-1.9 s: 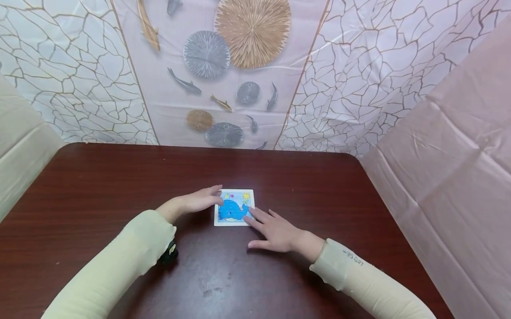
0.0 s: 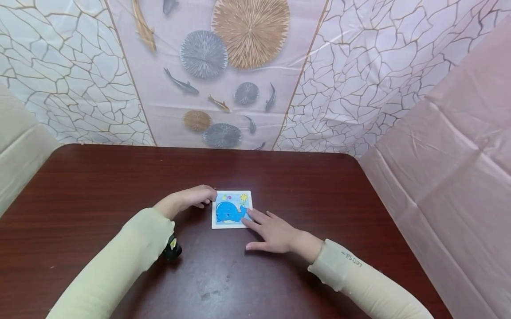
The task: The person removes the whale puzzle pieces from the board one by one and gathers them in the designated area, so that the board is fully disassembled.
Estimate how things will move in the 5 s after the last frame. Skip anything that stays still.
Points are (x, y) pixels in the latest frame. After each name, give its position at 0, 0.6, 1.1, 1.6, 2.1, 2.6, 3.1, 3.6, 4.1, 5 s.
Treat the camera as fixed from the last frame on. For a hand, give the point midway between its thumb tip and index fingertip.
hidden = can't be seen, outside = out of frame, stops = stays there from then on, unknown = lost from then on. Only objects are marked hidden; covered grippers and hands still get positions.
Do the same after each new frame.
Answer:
pale blue corner puzzle piece: (221, 198) (221, 198) (222, 197) (222, 196) (222, 196) (199, 186) (178, 185) (159, 189) (152, 197) (151, 198)
left hand: (223, 198) (225, 192) (225, 194) (226, 194) (224, 192) (203, 182) (182, 181) (164, 183) (159, 192) (170, 184)

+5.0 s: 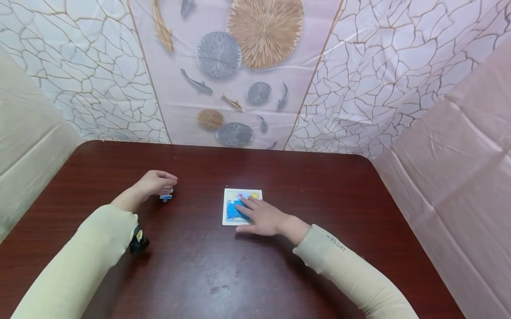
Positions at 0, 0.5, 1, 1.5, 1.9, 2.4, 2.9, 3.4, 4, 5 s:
puzzle piece with pink spot: (243, 196) (243, 196) (243, 196) (243, 196) (243, 196) (243, 196) (243, 195) (243, 195) (242, 190) (216, 177)
left hand: (184, 181) (217, 184) (232, 186) (240, 188) (242, 189) (245, 190) (244, 191) (245, 191) (244, 188) (218, 175)

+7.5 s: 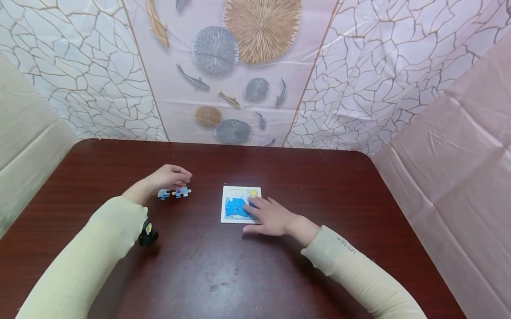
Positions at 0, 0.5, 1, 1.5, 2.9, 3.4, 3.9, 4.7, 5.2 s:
puzzle piece with yellow sun: (254, 193) (254, 193) (254, 193) (254, 193) (250, 187) (236, 182) (216, 177) (202, 186) (202, 188)
left hand: (197, 177) (230, 179) (248, 184) (253, 185) (253, 183) (238, 177) (218, 175) (205, 183) (204, 183)
right hand: (249, 217) (250, 224) (255, 227) (255, 228) unknown

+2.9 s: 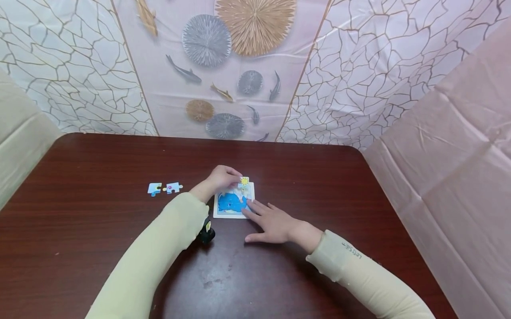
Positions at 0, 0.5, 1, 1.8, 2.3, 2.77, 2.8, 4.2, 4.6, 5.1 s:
puzzle piece with yellow sun: (244, 183) (229, 178) (208, 173) (195, 183) (194, 184) (191, 182) stops
left hand: (247, 179) (231, 173) (210, 171) (197, 179) (196, 180) (192, 177) (192, 177) (225, 187) (228, 188) (231, 189)

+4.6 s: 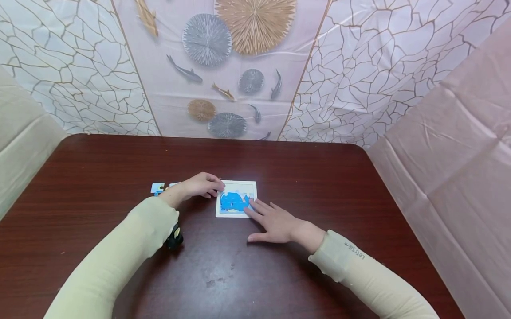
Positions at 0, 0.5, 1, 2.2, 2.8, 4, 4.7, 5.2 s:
blue whale head puzzle piece: (225, 198) (225, 198) (225, 198) (226, 199) (226, 199) (226, 198) (226, 192) (210, 187)
left hand: (230, 188) (233, 189) (233, 190) (231, 193) (231, 193) (232, 195) (232, 191) (217, 184)

